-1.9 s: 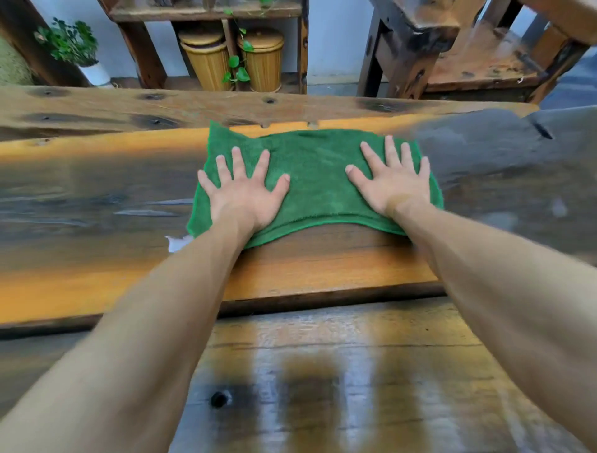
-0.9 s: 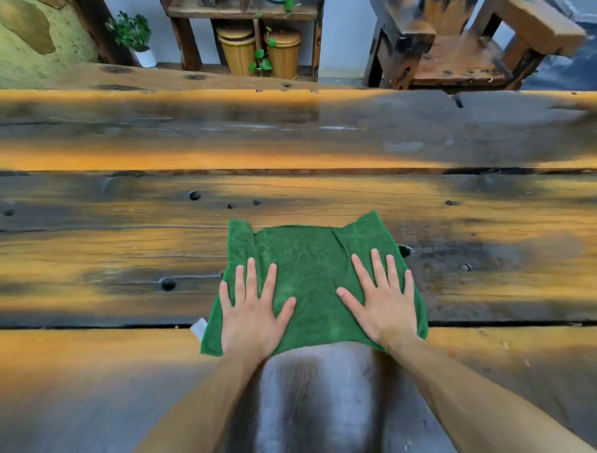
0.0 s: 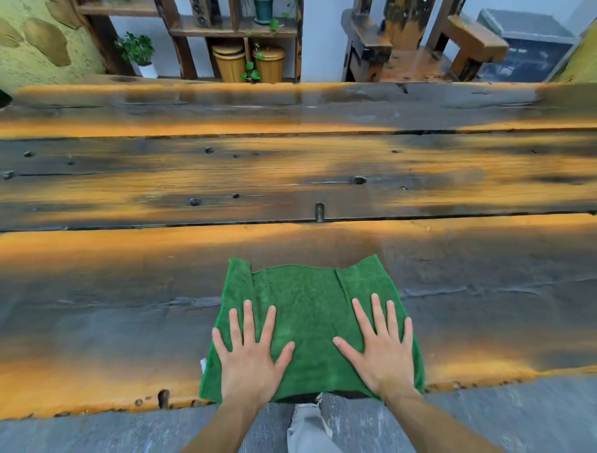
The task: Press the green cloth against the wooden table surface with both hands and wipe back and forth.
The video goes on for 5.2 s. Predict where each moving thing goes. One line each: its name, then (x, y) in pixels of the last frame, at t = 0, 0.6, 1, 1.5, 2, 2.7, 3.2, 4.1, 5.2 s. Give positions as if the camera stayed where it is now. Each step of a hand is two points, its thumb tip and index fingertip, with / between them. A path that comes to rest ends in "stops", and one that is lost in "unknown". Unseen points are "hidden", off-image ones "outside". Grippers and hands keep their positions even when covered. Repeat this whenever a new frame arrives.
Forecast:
green cloth: (312, 330) (331, 345) (341, 299) (350, 220) (348, 171) (342, 134) (342, 110) (345, 102) (367, 172)
left hand: (288, 341)/(267, 316) (311, 350)/(297, 322) (320, 285)/(308, 267) (332, 201)/(321, 187) (332, 158)/(321, 144) (328, 117)/(321, 106) (330, 96)/(324, 89) (340, 91)/(337, 83) (364, 169)/(356, 149)
right hand: (336, 337)/(357, 299) (359, 337)/(388, 302) (366, 271)/(391, 246) (367, 198)/(386, 180) (362, 154)/(376, 140) (356, 114)/(370, 104) (354, 94)/(367, 88) (353, 91)/(359, 80) (373, 165)/(380, 148)

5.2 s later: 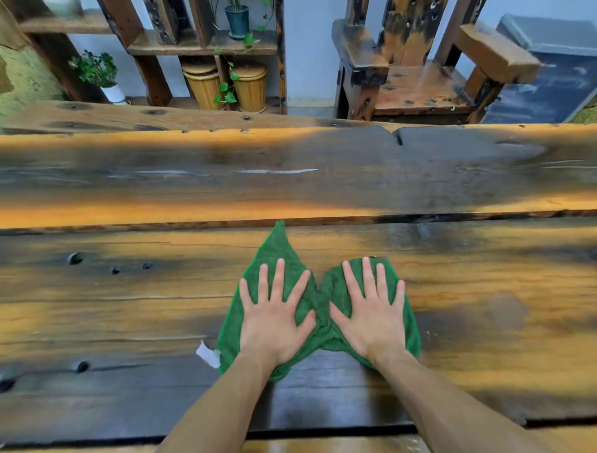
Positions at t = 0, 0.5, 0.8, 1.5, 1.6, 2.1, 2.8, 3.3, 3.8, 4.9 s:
green cloth: (320, 313) (323, 437) outside outside outside outside (443, 417) (433, 304) (414, 248) (391, 144)
left hand: (313, 309)/(305, 268) outside/(289, 392) outside outside outside outside (414, 392)/(377, 342) (409, 287)/(382, 252) (395, 225)/(374, 199) (380, 127)/(361, 122)
right hand: (331, 301)/(348, 261) (338, 431)/(365, 369) outside outside outside outside (476, 362)/(527, 328) (457, 265)/(495, 239) (438, 214)/(472, 194) (418, 122)/(432, 114)

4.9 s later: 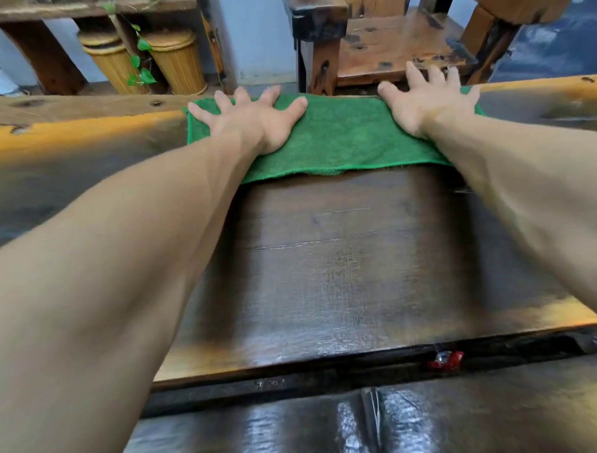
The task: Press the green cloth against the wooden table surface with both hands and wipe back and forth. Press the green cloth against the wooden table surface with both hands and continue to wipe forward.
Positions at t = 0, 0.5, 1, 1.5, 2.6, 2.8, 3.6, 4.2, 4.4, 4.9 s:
green cloth: (336, 133) (341, 135) (377, 248) outside hidden hidden hidden hidden outside outside
left hand: (304, 100)/(275, 92) (303, 108)/(271, 88) (334, 257)/(287, 199) outside unknown
right hand: (383, 83)/(410, 66) (401, 79)/(426, 83) (455, 225)/(501, 174) outside unknown

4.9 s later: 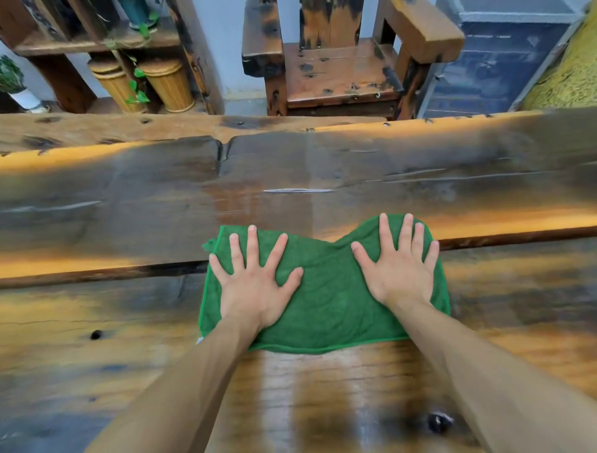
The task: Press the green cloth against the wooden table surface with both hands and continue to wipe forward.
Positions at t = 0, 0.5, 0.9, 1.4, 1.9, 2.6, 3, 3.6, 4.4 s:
green cloth: (326, 291) (329, 195) (334, 152) (339, 166) (352, 286) outside outside outside outside
left hand: (299, 267)/(281, 232) (308, 174)/(294, 154) (316, 139)/(302, 124) (319, 154)/(305, 137) (328, 291)/(304, 252) outside outside outside outside
right hand: (357, 244)/(387, 214) (353, 161)/(379, 144) (355, 132)/(379, 117) (362, 147)/(384, 130) (384, 276)/(410, 240) outside outside unknown

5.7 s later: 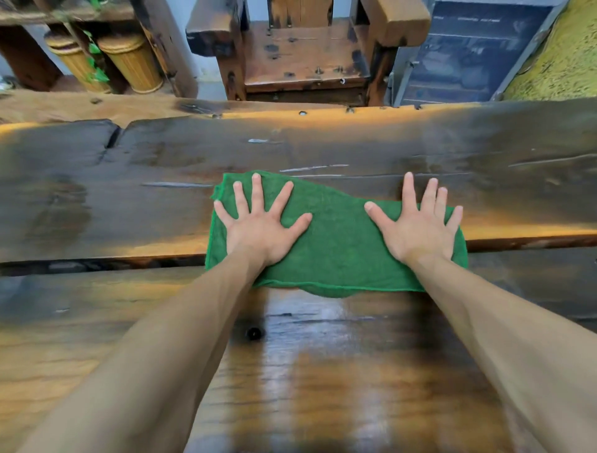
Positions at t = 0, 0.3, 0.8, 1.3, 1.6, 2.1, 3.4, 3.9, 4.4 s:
green cloth: (336, 239) (337, 180) (343, 133) (356, 174) (375, 255) (400, 450) hidden outside outside
left hand: (309, 212)/(288, 180) (314, 159)/(293, 137) (324, 121)/(304, 103) (336, 166)/(314, 141) (352, 256)/(323, 215) outside/(332, 402) unknown
right hand: (370, 201)/(409, 174) (366, 146)/(403, 125) (372, 110)/(404, 87) (391, 151)/(419, 124) (419, 238)/(449, 202) (462, 437)/(475, 370) unknown

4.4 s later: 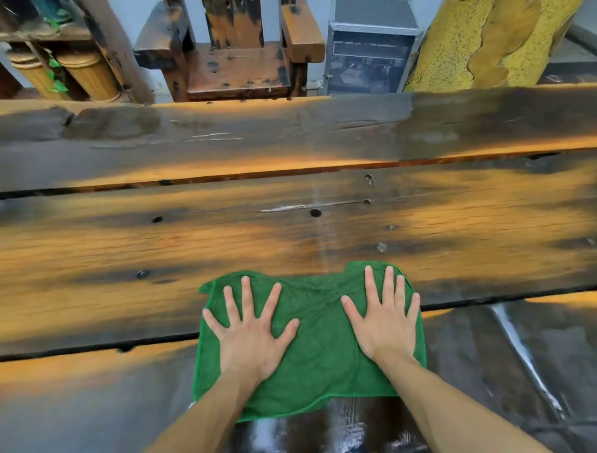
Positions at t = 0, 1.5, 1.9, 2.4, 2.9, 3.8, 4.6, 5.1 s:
green cloth: (311, 340) (318, 132) (319, 116) (324, 127) (340, 200) (364, 380) outside outside
left hand: (295, 317)/(276, 281) (305, 115)/(292, 105) (308, 103)/(294, 95) (312, 123)/(300, 111) (328, 203)/(309, 182) (342, 400)/(313, 365) outside outside
right hand: (348, 294)/(373, 264) (335, 111)/(350, 99) (336, 99)/(350, 88) (344, 119)/(353, 109) (368, 194)/(377, 176) (409, 382)/(415, 332) outside outside

